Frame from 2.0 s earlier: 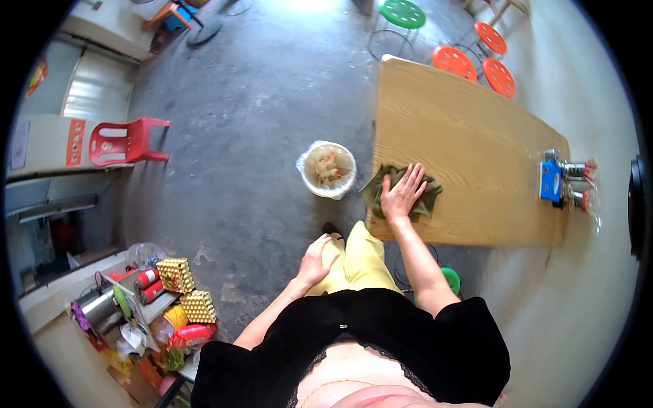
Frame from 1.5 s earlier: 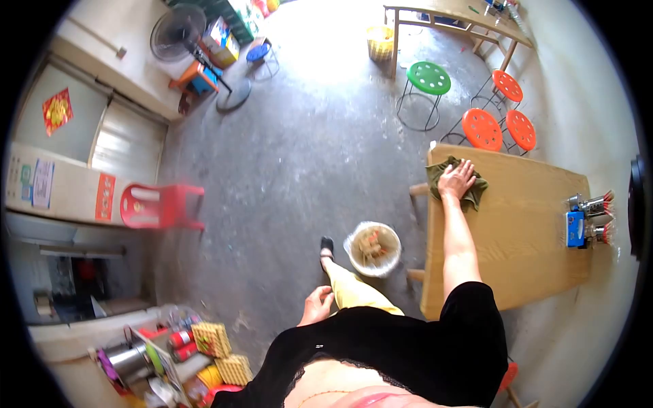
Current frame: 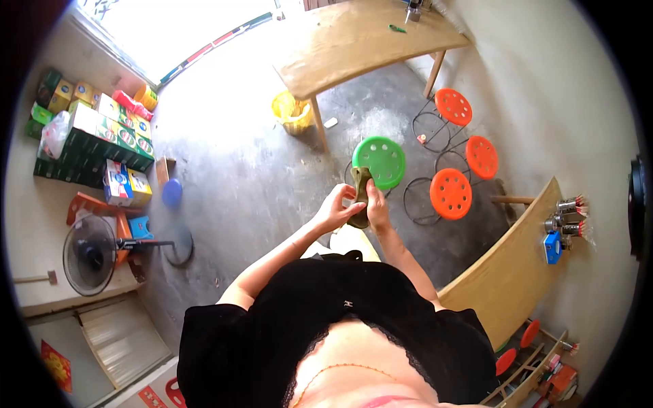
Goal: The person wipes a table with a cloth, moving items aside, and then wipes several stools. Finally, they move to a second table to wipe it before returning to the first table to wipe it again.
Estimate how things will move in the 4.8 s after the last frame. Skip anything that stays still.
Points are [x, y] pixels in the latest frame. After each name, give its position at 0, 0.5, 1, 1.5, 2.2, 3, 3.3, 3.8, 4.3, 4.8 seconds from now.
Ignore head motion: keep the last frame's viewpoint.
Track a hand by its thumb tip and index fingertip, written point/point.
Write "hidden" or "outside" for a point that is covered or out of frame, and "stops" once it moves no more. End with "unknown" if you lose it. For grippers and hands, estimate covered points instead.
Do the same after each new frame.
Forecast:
olive green cloth: [360, 197] [373, 117] [325, 75] [310, 65] [380, 53] [385, 58] [386, 58] [379, 57] [373, 57] [372, 54]
small bottle cap: hidden hidden hidden [390, 23] [390, 23] [390, 23] [389, 30] [377, 41] [381, 52] hidden
left hand: [362, 202]/[354, 190] [375, 114]/[369, 106] [328, 77]/[322, 65] [306, 70]/[296, 59] [383, 60]/[369, 49] [396, 63]/[373, 49] [399, 62]/[375, 50] [392, 56]/[371, 46] [384, 58]/[363, 48] [383, 54]/[363, 47]
right hand: [371, 179]/[358, 177] [391, 108]/[372, 106] [341, 72]/[359, 65] [304, 62]/[307, 50] [380, 55]/[378, 41] [387, 38]/[388, 38] [388, 37]/[389, 34] [376, 42]/[373, 44] [377, 52]/[376, 54] [243, 11]/[239, 19]

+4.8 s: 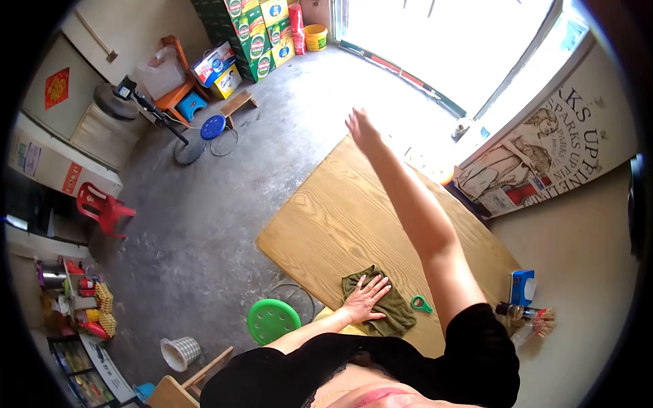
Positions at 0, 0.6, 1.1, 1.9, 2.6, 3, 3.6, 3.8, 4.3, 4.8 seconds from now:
olive green cloth: [379, 300] [378, 311] [380, 296] [395, 322] [444, 336] [433, 321] [485, 298] [473, 320] [452, 308] [427, 293]
green bottle opener: [421, 305] [421, 305] [421, 305] [434, 287] [466, 352] [477, 320] [479, 369] [460, 369] [471, 333] [471, 333]
small steel pot: [483, 320] [483, 320] [483, 320] [483, 320] [483, 320] [483, 318] [482, 354] stops
left hand: [384, 313]/[389, 284] [383, 314]/[383, 286] [386, 310]/[392, 279] [402, 332]/[411, 304] [438, 353]/[459, 336] [425, 337]/[446, 312] [489, 320]/[502, 295] [465, 341]/[483, 332] unknown
right hand: [358, 101]/[356, 102] [362, 280]/[354, 273] [385, 310]/[402, 298] [433, 286]/[441, 281] [471, 352]/[472, 349] [473, 319]/[492, 314] [479, 361]/[497, 366] [462, 361]/[474, 362] [487, 320]/[493, 324] [476, 270]/[483, 257]

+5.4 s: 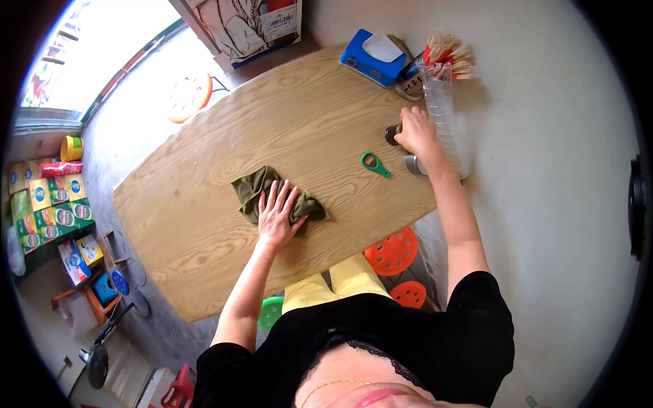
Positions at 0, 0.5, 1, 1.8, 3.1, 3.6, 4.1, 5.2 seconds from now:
olive green cloth: [278, 200] [278, 199] [279, 201] [216, 156] [312, 176] [187, 182] [247, 190] [224, 216]
blue tissue box: [373, 57] [373, 56] [367, 88] stops
left hand: [304, 214]/[296, 186] [305, 214]/[295, 187] [306, 210]/[272, 180] [234, 145]/[204, 133] [324, 188]/[315, 159] [196, 188]/[175, 169] [251, 203]/[237, 184] [199, 234]/[191, 226]
right hand: [397, 133]/[406, 116] [368, 69]/[371, 60] [350, 99]/[363, 83] [331, 234]/[327, 220] [323, 190]/[328, 170] [195, 193]/[191, 176] [247, 185]/[263, 164] [220, 217]/[211, 191]

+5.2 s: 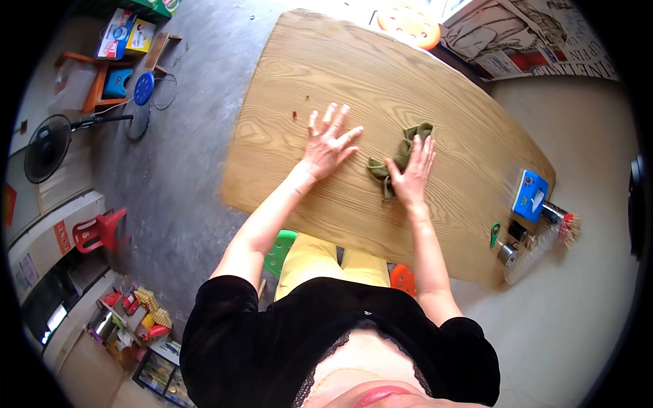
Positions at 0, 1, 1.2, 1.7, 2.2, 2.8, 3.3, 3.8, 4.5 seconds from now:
olive green cloth: [402, 161] [363, 138] [306, 109] [256, 77] [384, 97] [454, 140] [293, 51] [448, 107] [294, 141]
left hand: [357, 145]/[357, 131] [309, 104]/[301, 98] [276, 103]/[276, 101] [213, 163]/[212, 157] [234, 153]/[221, 150] [236, 154]/[225, 150] [236, 154]/[220, 151] [224, 155]/[213, 153] [235, 148]/[221, 148]
right hand: [393, 156]/[418, 134] [360, 129]/[371, 111] [303, 100]/[310, 82] [265, 59]/[263, 56] [375, 80]/[390, 62] [457, 121]/[469, 111] [282, 54]/[276, 35] [447, 93]/[453, 79] [293, 139]/[279, 126]

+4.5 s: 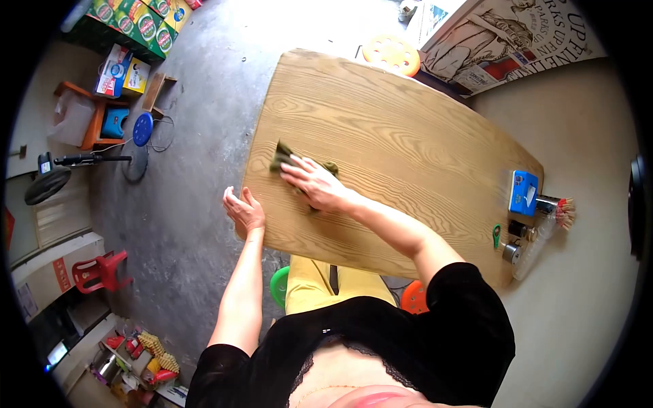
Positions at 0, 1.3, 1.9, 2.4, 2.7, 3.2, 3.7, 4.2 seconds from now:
olive green cloth: [303, 173] [279, 171] [341, 78] [250, 48] [222, 38] [236, 41] [225, 45] [189, 9]
left hand: [245, 184]/[231, 185] [188, 198]/[188, 195] [227, 103]/[231, 94] [200, 55]/[199, 57] [229, 52]/[228, 52] [248, 67]/[249, 65] [191, 38]/[191, 40] [191, 27]/[189, 27]
right hand: [302, 172]/[288, 160] [260, 174]/[269, 153] [344, 53]/[352, 60] [270, 33]/[262, 38] [237, 31]/[233, 34] [249, 34]/[245, 38] [237, 36]/[232, 41] [200, 3]/[195, 7]

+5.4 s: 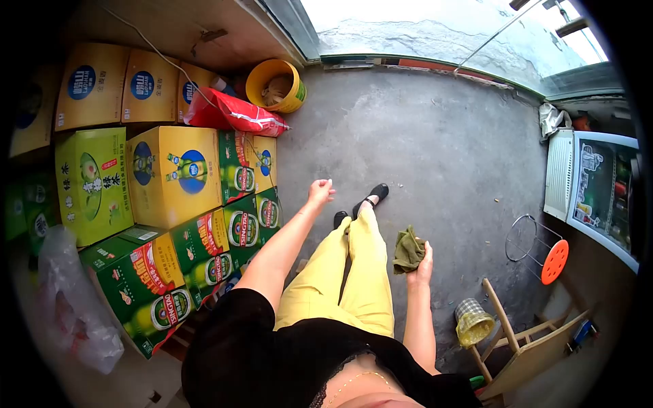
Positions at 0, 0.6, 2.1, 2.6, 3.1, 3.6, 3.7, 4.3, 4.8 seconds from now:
olive green cloth: [408, 250] [467, 367] [532, 353] [512, 379] [509, 382] [501, 377] [510, 360] [554, 343] [575, 327]
left hand: [331, 177]/[329, 179] [481, 352]/[481, 343] [527, 352]/[530, 355] [503, 384]/[505, 385] [508, 381]/[510, 384] [493, 379]/[493, 383] [500, 363]/[501, 367] [549, 345]/[556, 345] [574, 327]/[579, 326]
right hand: [428, 239]/[416, 235] [481, 373]/[486, 356] [526, 355]/[529, 360] [502, 385]/[503, 387] [507, 384]/[508, 385] [494, 382]/[493, 385] [501, 367]/[502, 369] [550, 347]/[551, 351] [572, 329]/[573, 333]

